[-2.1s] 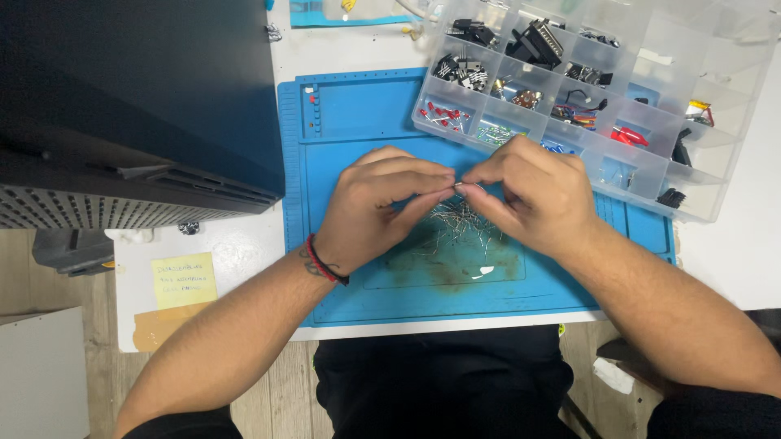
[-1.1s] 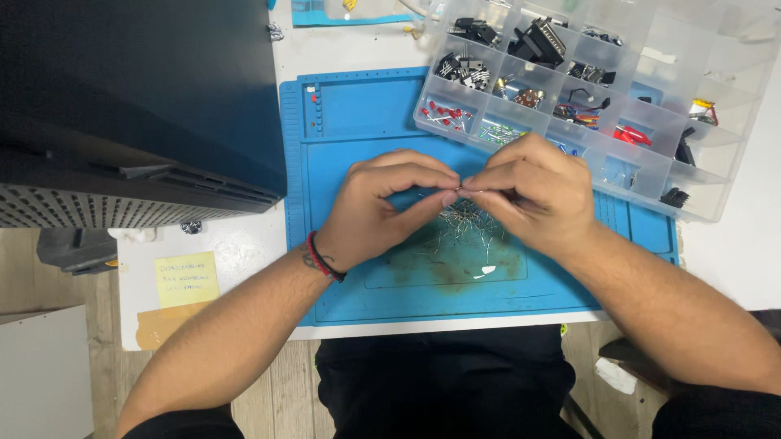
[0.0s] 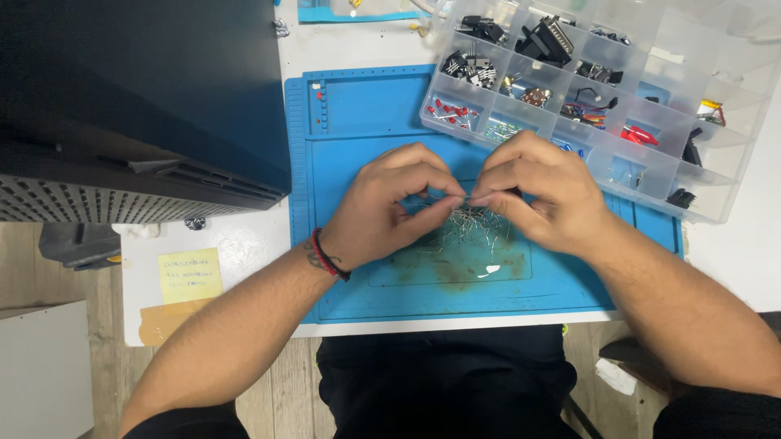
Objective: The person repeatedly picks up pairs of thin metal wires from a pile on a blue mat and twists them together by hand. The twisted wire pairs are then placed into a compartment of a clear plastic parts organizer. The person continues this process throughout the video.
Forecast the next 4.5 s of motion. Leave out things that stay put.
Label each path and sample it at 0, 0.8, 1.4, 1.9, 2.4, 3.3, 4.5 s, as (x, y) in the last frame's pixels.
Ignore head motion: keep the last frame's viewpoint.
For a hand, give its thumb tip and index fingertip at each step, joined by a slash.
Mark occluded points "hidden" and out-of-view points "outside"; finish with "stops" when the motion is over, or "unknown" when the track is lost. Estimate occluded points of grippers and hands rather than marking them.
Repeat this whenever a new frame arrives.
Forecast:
thin metal wire: (467, 199) (450, 176) (447, 173) (436, 155) (432, 151) (425, 158) (451, 174)
left hand: (458, 199)/(465, 196) (444, 178)/(438, 179) (440, 175)/(434, 179) (434, 163)/(430, 162) (431, 155)/(435, 142) (422, 152)/(434, 153) (441, 172)/(455, 169)
right hand: (472, 190)/(472, 194) (541, 230)/(557, 216) outside (486, 266)/(500, 276) (431, 206)/(448, 210) (474, 162)/(471, 159) (458, 174)/(459, 168)

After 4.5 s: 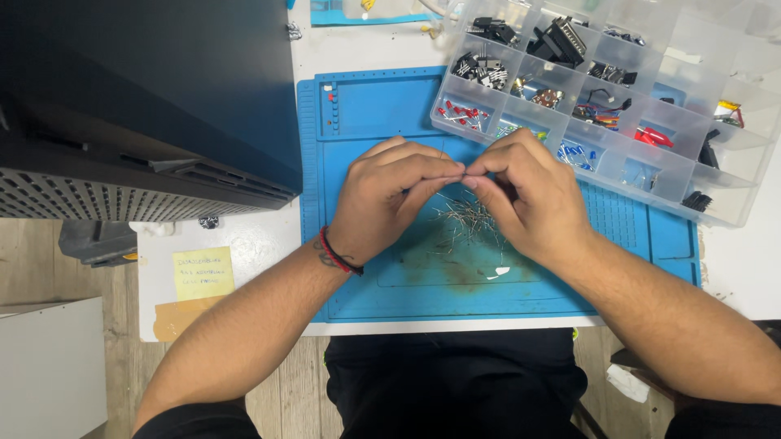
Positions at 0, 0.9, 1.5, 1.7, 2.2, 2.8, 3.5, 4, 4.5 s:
left hand: (453, 173)/(466, 170) (456, 175)/(466, 174) (457, 176)/(464, 174) (456, 176)/(463, 170) (456, 171)/(468, 162) (446, 163)/(437, 151) (452, 179)/(467, 168) stops

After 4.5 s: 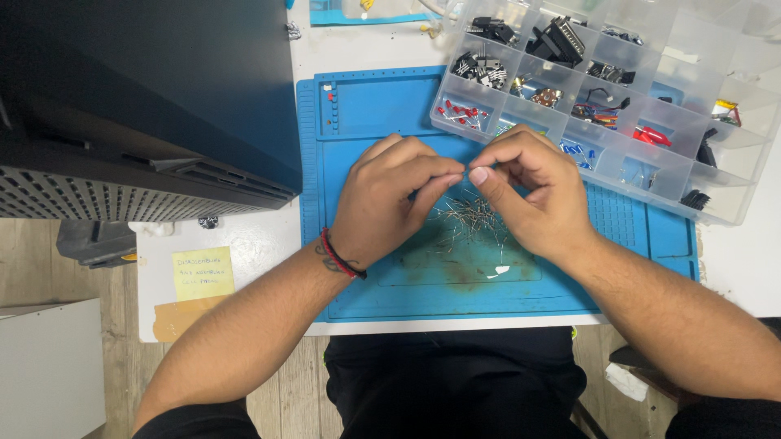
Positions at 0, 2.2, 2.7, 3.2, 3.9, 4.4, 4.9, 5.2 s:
left hand: (454, 173)/(464, 167) (467, 185)/(458, 169) (466, 189)/(460, 171) (467, 236)/(481, 198) (453, 203)/(453, 198) (475, 201)/(471, 196) (468, 201)/(474, 201) (472, 205)/(475, 195)

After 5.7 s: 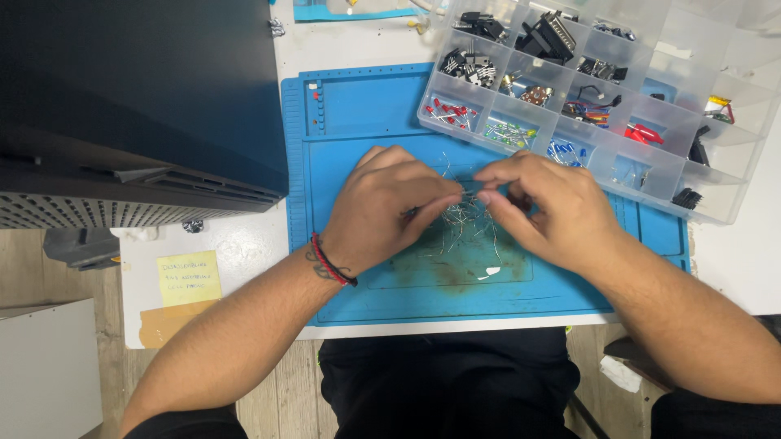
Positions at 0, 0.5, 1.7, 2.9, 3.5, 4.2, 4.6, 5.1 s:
right hand: (487, 191)/(480, 181) (478, 200)/(472, 191) (481, 193)/(487, 193) (477, 188)/(483, 189) (476, 194)/(476, 201) (472, 197)/(471, 199) (476, 191)/(473, 193) (470, 195)/(472, 181)

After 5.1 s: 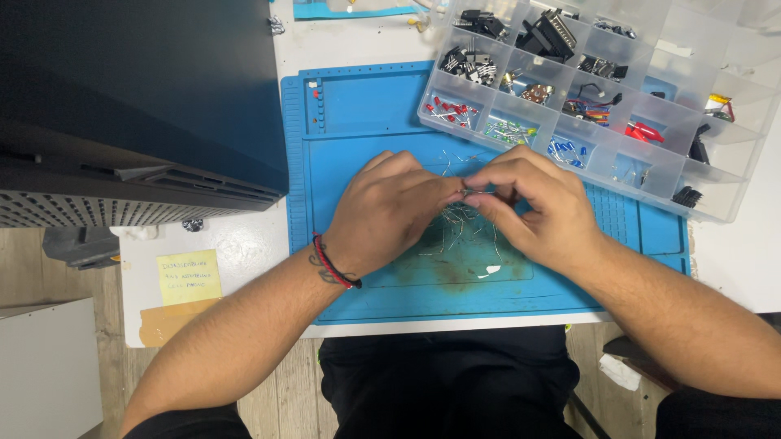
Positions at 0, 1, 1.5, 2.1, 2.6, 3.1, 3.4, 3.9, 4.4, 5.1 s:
thin metal wire pair: (467, 191) (466, 193) (540, 159) outside hidden hidden hidden hidden hidden hidden
left hand: (454, 195)/(470, 185) (444, 194)/(469, 187) (457, 198)/(470, 165) (457, 201)/(458, 180) (403, 180)/(447, 160) (431, 200)/(440, 186) (439, 206)/(443, 202) (444, 208)/(444, 205) (462, 214)/(465, 187) (458, 204)/(464, 198)
right hand: (470, 193)/(472, 180) (472, 189)/(471, 192) (542, 152)/(541, 157) outside (618, 67)/(619, 33) (485, 200)/(479, 196) (473, 224)/(474, 199) (474, 203)/(485, 205) (472, 188)/(466, 194) (472, 193)/(469, 193)

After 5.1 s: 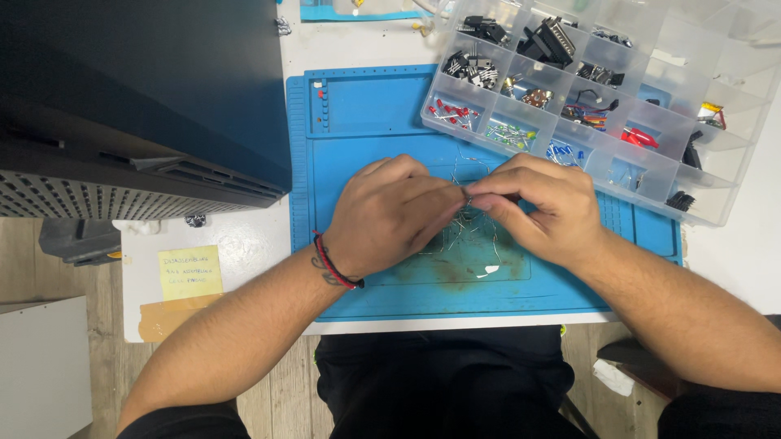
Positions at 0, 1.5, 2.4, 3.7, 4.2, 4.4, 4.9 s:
left hand: (460, 202)/(466, 196) (462, 196)/(462, 192) (464, 203)/(457, 210) (445, 174)/(448, 175) (453, 216)/(457, 186) (444, 219)/(442, 196) (453, 212)/(438, 206)

